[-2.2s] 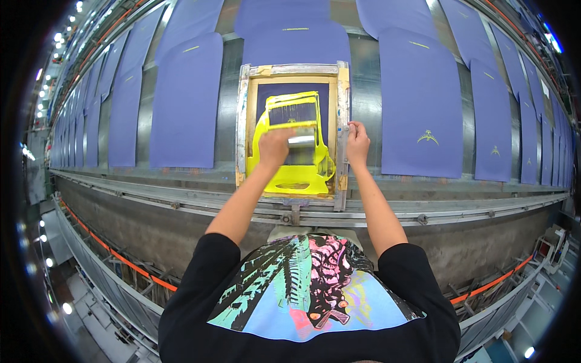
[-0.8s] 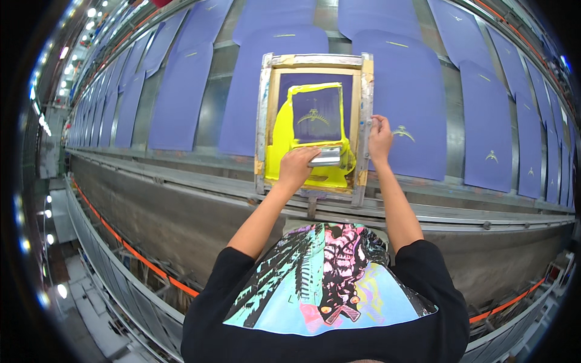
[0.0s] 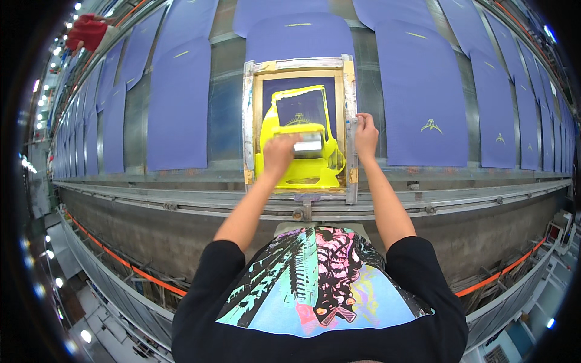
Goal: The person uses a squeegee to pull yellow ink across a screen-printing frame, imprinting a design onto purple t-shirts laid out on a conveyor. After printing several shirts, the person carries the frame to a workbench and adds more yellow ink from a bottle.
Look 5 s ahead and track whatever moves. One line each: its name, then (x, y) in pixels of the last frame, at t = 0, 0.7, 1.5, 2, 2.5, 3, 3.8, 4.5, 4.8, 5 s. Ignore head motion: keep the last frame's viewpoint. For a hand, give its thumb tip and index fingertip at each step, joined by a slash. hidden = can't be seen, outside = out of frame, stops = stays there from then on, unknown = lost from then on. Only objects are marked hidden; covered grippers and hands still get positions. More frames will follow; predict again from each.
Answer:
screen-printing frame: (300, 127) (301, 124) (318, 135) (285, 125) (289, 122) (290, 120) (291, 120) (293, 134) (276, 116) (293, 114)
metal-handled squeegee: (300, 142) (302, 125) (322, 163) (290, 157) (286, 165) (285, 97) (289, 109) (301, 165) (275, 149) (279, 145)
left hand: (289, 148)/(299, 138) (289, 129)/(298, 122) (312, 169)/(321, 160) (283, 165)/(291, 155) (277, 174)/(288, 163) (276, 102)/(284, 95) (279, 113)/(287, 106) (293, 173)/(302, 160) (267, 158)/(276, 146) (269, 156)/(276, 142)
right hand: (361, 116)/(359, 116) (362, 117)/(360, 116) (373, 120)/(371, 120) (341, 120)/(339, 120) (342, 113)/(341, 112) (342, 115)/(341, 114) (344, 115)/(342, 114) (346, 120)/(344, 120) (323, 110)/(321, 109) (326, 107)/(325, 105)

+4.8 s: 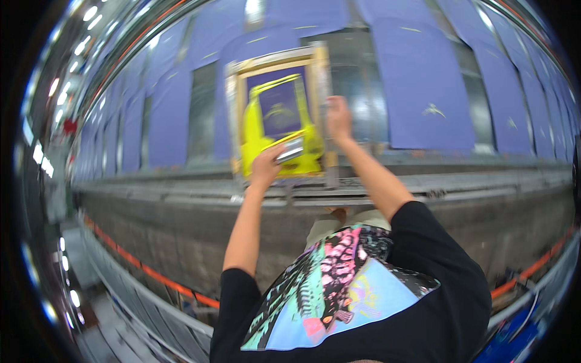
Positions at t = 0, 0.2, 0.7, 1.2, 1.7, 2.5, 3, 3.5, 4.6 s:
screen-printing frame: (281, 114) (298, 108) (300, 124) (318, 118) (294, 123) (355, 102) (393, 85) (395, 82) (314, 143)
metal-handled squeegee: (285, 151) (289, 146) (301, 172) (299, 92) (280, 95) (310, 117) (337, 97) (337, 100) (300, 156)
left hand: (277, 162)/(285, 147) (278, 159)/(285, 143) (291, 183)/(300, 170) (288, 101)/(292, 92) (271, 100)/(278, 91) (304, 127)/(304, 116) (337, 111)/(337, 114) (340, 112)/(336, 110) (292, 165)/(295, 154)
right hand: (333, 100)/(331, 99) (336, 96)/(334, 95) (350, 108)/(348, 108) (364, 103)/(362, 102) (350, 108)/(349, 107) (382, 94)/(381, 93) (399, 88)/(396, 86) (399, 88)/(396, 85) (369, 128)/(367, 127)

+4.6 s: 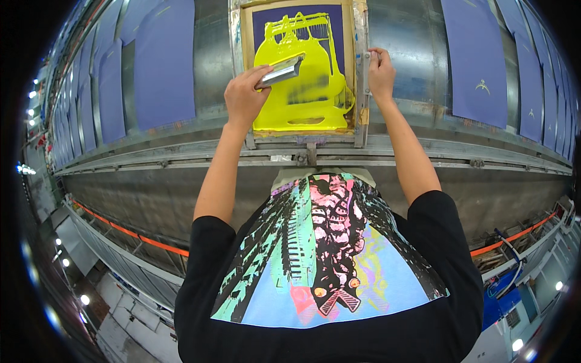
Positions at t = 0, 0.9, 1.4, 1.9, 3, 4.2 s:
screen-printing frame: (299, 64) (299, 50) (299, 47) (325, 68) (326, 37) (308, 52)
metal-handled squeegee: (278, 73) (301, 59) (297, 7) (333, 99) (308, 79) (301, 15)
left hand: (265, 85)/(272, 69) (286, 61)/(298, 55) (284, 15)/(291, 6) (325, 105)/(333, 96) (292, 94)/(303, 74) (287, 27)/(297, 18)
right hand: (374, 53)/(371, 53) (371, 39)/(369, 40) (371, 37)/(368, 37) (392, 53)/(389, 53) (378, 30)/(376, 28) (383, 43)/(379, 43)

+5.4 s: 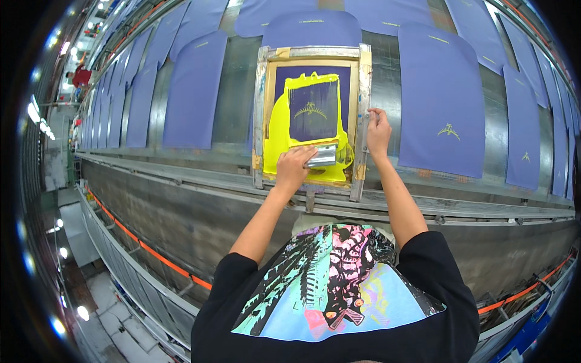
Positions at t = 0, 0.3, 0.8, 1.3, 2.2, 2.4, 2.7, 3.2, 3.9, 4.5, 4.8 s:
screen-printing frame: (311, 120) (313, 121) (308, 115) (307, 119) (358, 135) (348, 138) (334, 140) (314, 134) (321, 128) (329, 98) (330, 142)
metal-handled squeegee: (314, 155) (312, 175) (309, 91) (307, 85) (366, 167) (353, 169) (337, 168) (316, 161) (321, 156) (317, 137) (324, 173)
left hand: (306, 165)/(316, 151) (303, 183)/(314, 171) (298, 97)/(308, 87) (298, 93)/(305, 86) (355, 174)/(365, 165) (345, 172)/(354, 164) (332, 173)/(339, 165) (311, 165)/(317, 157) (315, 162)/(322, 155) (309, 146)/(318, 135) (316, 177)/(327, 170)
right hand: (373, 113)/(371, 112) (375, 113)/(372, 113) (372, 109)/(369, 109) (371, 111)/(369, 111) (414, 132)/(412, 129) (400, 133)/(398, 132) (384, 137)/(382, 136) (363, 128)/(361, 127) (368, 125)/(367, 124) (384, 96)/(383, 95) (384, 141)/(382, 139)

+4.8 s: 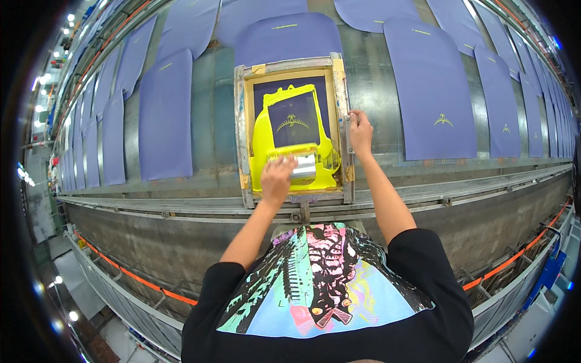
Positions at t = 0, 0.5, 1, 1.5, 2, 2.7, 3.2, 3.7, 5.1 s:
screen-printing frame: (294, 129) (291, 128) (292, 128) (300, 117) (329, 118) (286, 132) (282, 130) (289, 126) (268, 137)
metal-handled squeegee: (293, 164) (293, 131) (286, 93) (306, 144) (338, 153) (282, 173) (277, 98) (289, 148) (271, 167)
left hand: (286, 170)/(297, 160) (282, 132)/(291, 126) (274, 98)/(282, 94) (299, 152)/(307, 143) (328, 167)/(337, 152) (276, 186)/(282, 170) (265, 108)/(274, 101) (276, 145)/(287, 140) (264, 178)/(273, 163)
right hand: (354, 114)/(352, 113) (353, 116)/(352, 116) (349, 116)/(347, 115) (357, 101)/(355, 100) (390, 104)/(386, 104) (344, 115)/(341, 116) (344, 115)/(341, 116) (351, 116)/(349, 117) (329, 122)/(326, 122)

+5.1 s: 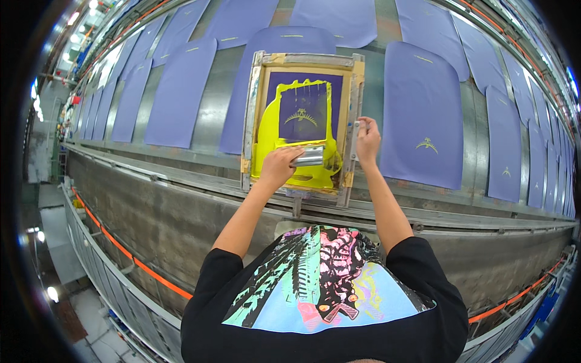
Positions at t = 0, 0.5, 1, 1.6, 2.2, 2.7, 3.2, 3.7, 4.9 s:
screen-printing frame: (302, 126) (299, 130) (300, 119) (309, 124) (325, 114) (479, 3) (286, 87) (309, 91) (307, 96)
metal-handled squeegee: (301, 155) (294, 162) (298, 92) (307, 118) (328, 135) (549, 266) (284, 143) (305, 104) (310, 98)
left hand: (293, 165)/(304, 152) (287, 173)/(295, 160) (288, 101)/(296, 94) (295, 117)/(303, 112) (316, 136)/(328, 129) (452, 349)/(567, 246) (270, 163)/(286, 137) (284, 113)/(298, 100) (293, 102)/(308, 94)
right hand: (364, 121)/(361, 121) (354, 120)/(352, 120) (357, 115)/(356, 115) (365, 120)/(363, 121) (395, 103)/(391, 103) unknown

